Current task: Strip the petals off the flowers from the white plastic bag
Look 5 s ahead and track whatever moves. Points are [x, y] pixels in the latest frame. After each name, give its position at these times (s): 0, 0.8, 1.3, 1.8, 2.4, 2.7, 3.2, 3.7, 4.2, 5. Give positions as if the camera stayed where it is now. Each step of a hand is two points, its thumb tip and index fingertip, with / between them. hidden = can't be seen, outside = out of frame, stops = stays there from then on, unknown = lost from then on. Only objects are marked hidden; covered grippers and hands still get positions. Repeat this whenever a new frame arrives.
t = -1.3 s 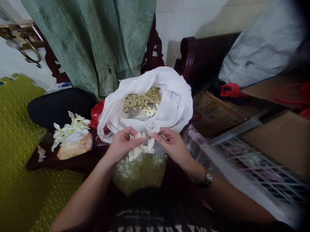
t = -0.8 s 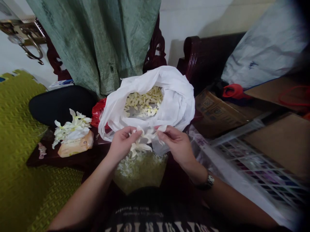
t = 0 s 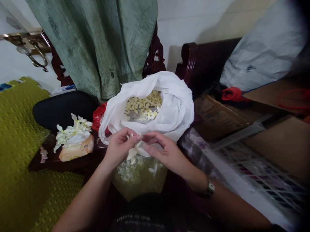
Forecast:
white flower cluster: [137, 148] [143, 149] [132, 152] [138, 147] [144, 147] [134, 145] [144, 145] [145, 148] [144, 146] [142, 147]
left hand: [142, 136]/[135, 139] [149, 141]/[149, 139] [136, 133]/[139, 134] [142, 141]/[140, 137] [146, 143]/[144, 143] [138, 138]/[136, 136] [143, 140]/[145, 143] [147, 145]/[145, 150] [145, 141]/[140, 146] [146, 143]/[140, 146]
right hand: [143, 147]/[143, 139] [146, 144]/[149, 144] [145, 152]/[144, 138] [142, 147]/[143, 147] [157, 132]/[157, 135] [157, 141]/[156, 132] [148, 143]/[146, 145] [146, 144]/[143, 143] [144, 146]/[144, 145] [144, 146]/[143, 147]

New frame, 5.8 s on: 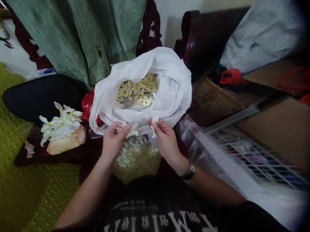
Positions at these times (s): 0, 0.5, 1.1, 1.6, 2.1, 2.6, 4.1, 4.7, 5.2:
white flower cluster: [131, 131] [132, 135] [139, 139] [141, 136] [139, 139] [132, 140] [140, 134] [130, 137] hidden
left hand: [130, 126]/[124, 130] [131, 128]/[134, 129] [145, 132]/[140, 135] [142, 131]/[140, 127] [147, 135]/[142, 136] [131, 118]/[139, 123] [143, 133]/[134, 137] [131, 124]/[135, 130] [135, 107]/[135, 106]
right hand: [153, 123]/[152, 124] [148, 132]/[147, 132] [144, 136]/[142, 138] [145, 135]/[145, 136] [144, 137]/[142, 138] [141, 139]/[140, 124] [140, 130]/[139, 130] [147, 131]/[146, 130] [157, 124]/[154, 132]

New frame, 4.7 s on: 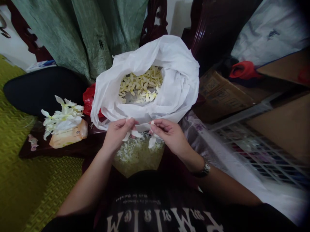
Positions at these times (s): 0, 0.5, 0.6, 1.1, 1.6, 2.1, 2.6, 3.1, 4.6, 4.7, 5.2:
white flower with yellow center: hidden hidden hidden hidden [142, 89] [141, 98] [145, 103] [145, 120] [165, 138] [163, 139] [184, 118]
small white petal: hidden hidden hidden hidden hidden hidden [127, 100] [120, 109] [82, 93] [85, 82] [200, 86]
left hand: [133, 119]/[137, 126] [138, 102]/[137, 101] [140, 98]/[140, 99] [149, 93]/[146, 94] [140, 84]/[139, 84] [141, 94]/[142, 92] [127, 98]/[124, 97] [119, 113]/[123, 111] [77, 93]/[78, 94] [84, 86]/[84, 84] [198, 85]/[198, 88]
right hand: [151, 127]/[149, 126] [161, 119]/[157, 128] [167, 116]/[162, 127] [170, 118]/[166, 115] [163, 105]/[162, 99] [140, 102]/[139, 91] [143, 101]/[143, 98] [144, 118]/[140, 111] [164, 114]/[151, 124] [163, 117]/[151, 126] [190, 107]/[192, 104]

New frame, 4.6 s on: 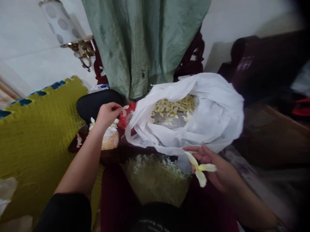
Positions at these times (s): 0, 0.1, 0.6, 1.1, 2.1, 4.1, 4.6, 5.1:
white flower with yellow center: [199, 168] [197, 169] [222, 150] [231, 151] [256, 152] hidden [179, 147] [202, 162]
small white petal: [125, 110] [134, 103] [249, 121] [244, 116] hidden hidden hidden hidden
left hand: [122, 109]/[122, 109] [133, 107]/[132, 105] [246, 120]/[245, 122] [242, 114]/[239, 114] [278, 140]/[255, 143] [192, 141]/[195, 116] [169, 143]/[174, 138] [176, 112]/[178, 111]
right hand: [199, 142]/[183, 149] [199, 146]/[182, 151] [233, 141]/[234, 136] unknown

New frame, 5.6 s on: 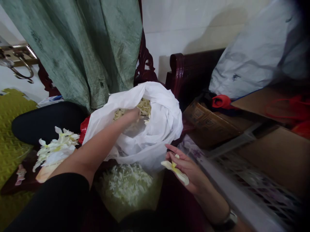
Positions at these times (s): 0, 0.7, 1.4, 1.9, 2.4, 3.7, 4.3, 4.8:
white flower with yellow center: [174, 168] [159, 127] [202, 129] [193, 125] [189, 122] [188, 125] [189, 126] [202, 127]
small yellow-white flower piece: hidden [153, 113] [197, 119] [187, 117] [184, 116] [179, 120] [182, 121] hidden
white plastic bag: [135, 124] [135, 124] [131, 123] [132, 123] [126, 123] [128, 117] [127, 119] [129, 120]
left hand: [143, 115]/[141, 114] [152, 106]/[152, 108] [117, 108]/[116, 106] [116, 112]/[117, 110] [120, 116]/[117, 114] [147, 119]/[147, 116] [151, 124]/[150, 120] [157, 128]/[153, 122]
right hand: [169, 153]/[166, 146] [154, 108]/[157, 115] [197, 117]/[201, 120] [187, 116]/[191, 117] [183, 115]/[188, 116] [178, 119]/[182, 121] [181, 123]/[185, 119] [195, 115]/[197, 114]

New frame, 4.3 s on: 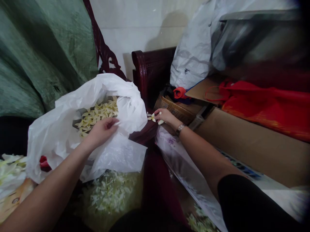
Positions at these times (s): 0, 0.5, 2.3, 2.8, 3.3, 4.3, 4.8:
white flower with yellow center: [158, 121] [167, 120] [133, 162] [131, 166] [122, 168] [101, 174] [100, 179]
white plastic bag: [91, 127] [93, 128] [82, 140] stops
left hand: [118, 126]/[119, 123] [123, 130]/[122, 124] unknown
right hand: [151, 119]/[154, 115] [160, 110]/[161, 109] [131, 164]/[134, 161] [128, 166]/[131, 164] [119, 168]/[121, 165] [96, 177]/[104, 172] [95, 181]/[100, 176]

